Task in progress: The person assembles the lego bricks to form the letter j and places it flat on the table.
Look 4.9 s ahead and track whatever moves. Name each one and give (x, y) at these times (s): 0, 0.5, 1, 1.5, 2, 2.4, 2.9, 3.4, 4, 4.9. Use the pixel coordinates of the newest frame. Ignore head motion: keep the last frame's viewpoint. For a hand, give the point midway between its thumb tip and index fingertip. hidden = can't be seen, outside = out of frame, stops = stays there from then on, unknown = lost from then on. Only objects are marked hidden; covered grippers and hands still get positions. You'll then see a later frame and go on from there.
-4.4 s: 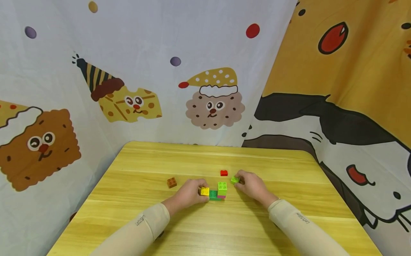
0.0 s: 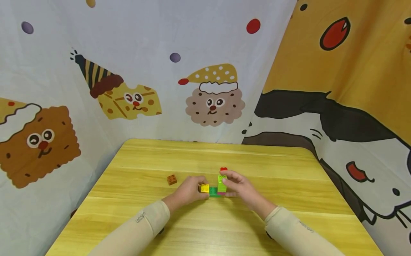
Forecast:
right hand: (222, 177) (220, 177) (220, 178) (220, 179) (220, 179) (220, 179) (220, 179) (220, 179) (220, 179) (231, 171)

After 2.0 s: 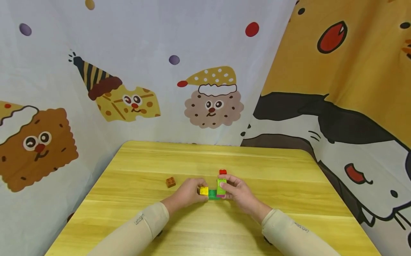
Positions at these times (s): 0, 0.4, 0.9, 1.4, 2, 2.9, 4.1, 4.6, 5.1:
right hand: (219, 181) (220, 181) (219, 181) (219, 181) (219, 181) (230, 174) (226, 175) stops

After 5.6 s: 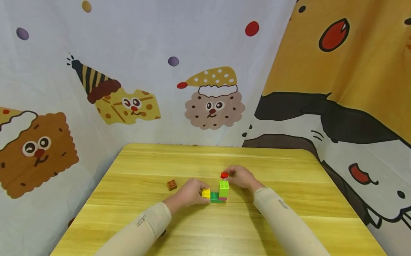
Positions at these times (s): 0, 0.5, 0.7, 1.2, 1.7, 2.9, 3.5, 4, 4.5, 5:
small lime green lego brick: (223, 184) (224, 185) (224, 184) (224, 185) (224, 185) (219, 193) (220, 193) (223, 188) stops
red lego brick: (224, 175) (225, 175) (225, 175) (226, 175) (225, 176) hidden hidden hidden (248, 176) (248, 176)
brown lego brick: (171, 185) (171, 185) (171, 185) (171, 185) (171, 185) (171, 185) (191, 179) (229, 180) (236, 172) (227, 180)
green, yellow, pink and lime lego assembly: (215, 196) (215, 196) (215, 196) (215, 196) (215, 196) (209, 204) (210, 203) (214, 199) (217, 195) (217, 195)
left hand: (211, 199) (211, 199) (211, 199) (211, 199) (211, 200) (205, 205) (206, 205) (209, 202) (212, 198) (212, 199)
right hand: (226, 178) (227, 178) (227, 178) (227, 177) (226, 175) (179, 180) (196, 179) (231, 184) (235, 174) (227, 183)

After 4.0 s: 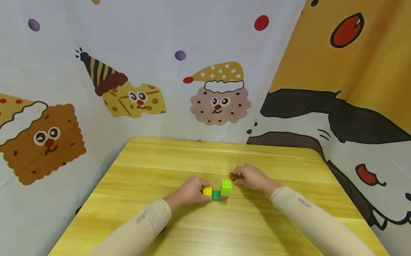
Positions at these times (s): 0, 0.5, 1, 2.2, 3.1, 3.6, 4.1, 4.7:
brown lego brick: (233, 176) (240, 168) (231, 176) stops
right hand: (235, 180) (239, 170) (231, 178) (229, 182) (228, 183) (230, 178) (234, 178) (263, 163)

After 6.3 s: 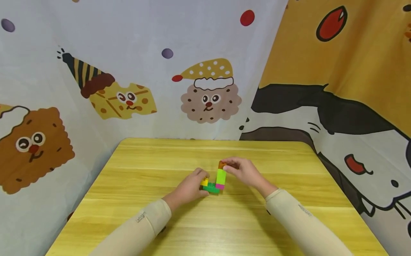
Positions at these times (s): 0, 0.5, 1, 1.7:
small lime green lego brick: (222, 173) (224, 184) stops
brown lego brick: (222, 165) (223, 178) stops
green, yellow, pink and lime lego assembly: (213, 187) (218, 201) (219, 202) hidden
left hand: (211, 186) (214, 203) (216, 206) unknown
right hand: (224, 167) (224, 179) (224, 180) unknown

